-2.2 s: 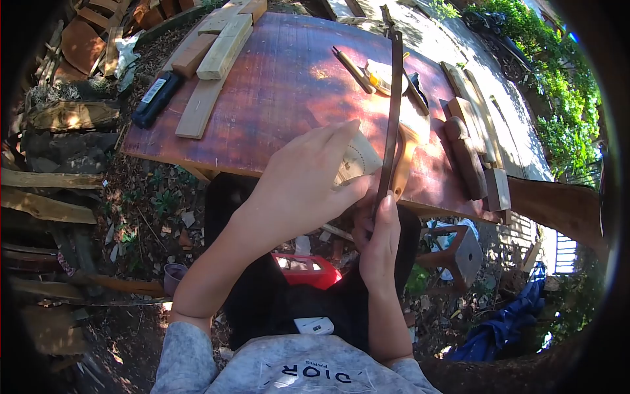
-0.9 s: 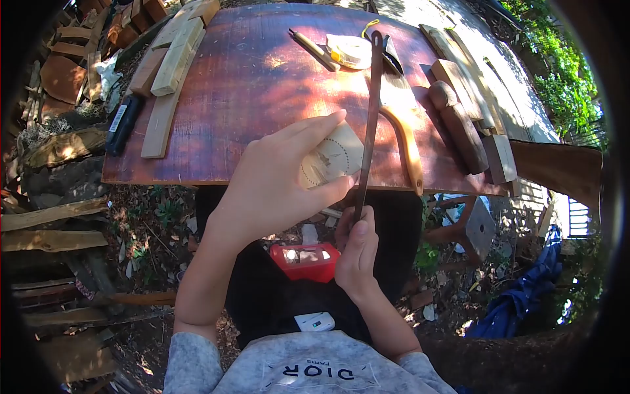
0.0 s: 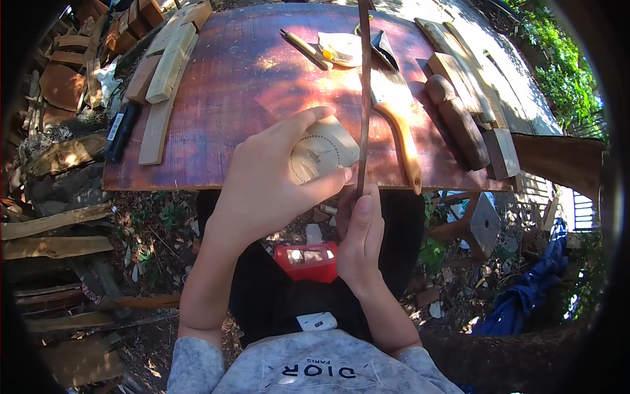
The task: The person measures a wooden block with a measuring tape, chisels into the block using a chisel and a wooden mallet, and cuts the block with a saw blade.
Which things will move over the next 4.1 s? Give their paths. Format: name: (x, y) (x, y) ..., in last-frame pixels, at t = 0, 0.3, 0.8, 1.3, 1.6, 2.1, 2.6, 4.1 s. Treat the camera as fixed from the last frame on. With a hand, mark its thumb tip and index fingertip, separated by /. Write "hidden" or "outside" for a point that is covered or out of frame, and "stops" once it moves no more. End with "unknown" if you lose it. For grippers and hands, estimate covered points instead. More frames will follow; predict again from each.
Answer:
small wooden block with circular stamp: (323, 152) (323, 151) (323, 147) (321, 146) (320, 143) (316, 137) (323, 146) (312, 137)
long dark saw blade: (365, 103) (363, 105) (367, 117) (363, 125) (363, 127) (361, 131) (370, 114) (342, 105)
left hand: (334, 173)/(322, 112) (338, 172)/(323, 114) (340, 168)/(321, 111) (339, 164)/(319, 106) (334, 162)/(316, 101) (329, 155)/(312, 95) (334, 166)/(317, 107) (334, 151)/(302, 102)
right hand: (365, 194)/(341, 201) (362, 197)/(339, 205) (358, 210)/(336, 215) (356, 215)/(335, 221) (350, 218)/(331, 225) (348, 222)/(326, 231) (373, 200)/(345, 215) (370, 193)/(368, 144)

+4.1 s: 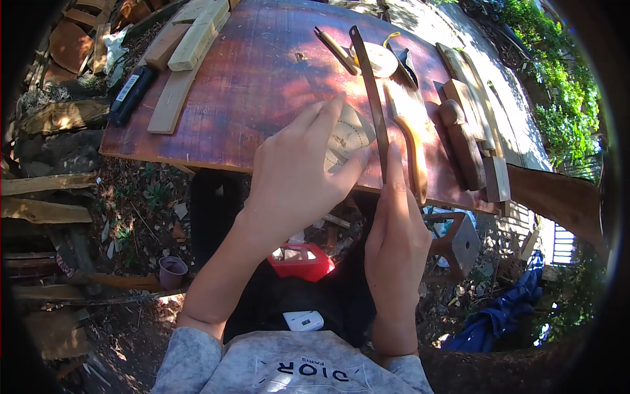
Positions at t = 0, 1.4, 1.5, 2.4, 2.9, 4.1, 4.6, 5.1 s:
small wooden block with circular stamp: (344, 135) (304, 113) (292, 106) (285, 98) stops
long dark saw blade: (377, 111) (347, 108) (330, 105) (314, 99) (312, 92) (311, 97) stops
left hand: (362, 152)/(339, 100) (322, 123)/(289, 80) (313, 116)/(281, 76) (303, 113)/(291, 70) (302, 110)/(295, 72) stops
right hand: (388, 196)/(395, 150) (370, 194)/(368, 148) (359, 198)/(357, 142) (347, 206)/(343, 130) (344, 191)/(335, 125) (341, 196)/(335, 126) (340, 196)/(338, 123) (347, 193)/(339, 124)

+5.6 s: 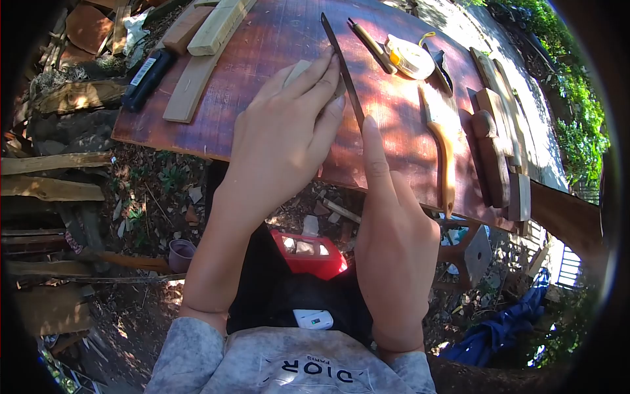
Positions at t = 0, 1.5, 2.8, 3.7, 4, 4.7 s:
small wooden block with circular stamp: (314, 86) (301, 82) (306, 79) (303, 76) (307, 77) (310, 79)
long dark saw blade: (353, 96) (331, 63) (341, 74) (340, 77) (345, 89) (338, 77)
right hand: (380, 200)/(373, 129) (363, 149)/(349, 86) (372, 169)/(365, 99) (376, 166)/(361, 102) (385, 180)/(366, 121) (378, 155)/(362, 98)

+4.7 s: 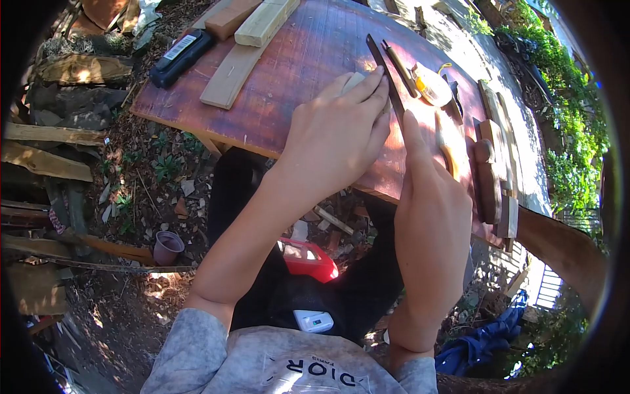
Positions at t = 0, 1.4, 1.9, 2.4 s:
long dark saw blade: (396, 98) (399, 89) (404, 111) (411, 109)
right hand: (419, 168)/(412, 120) (411, 175)/(412, 115) (419, 196)/(417, 133) (419, 198)/(428, 134)

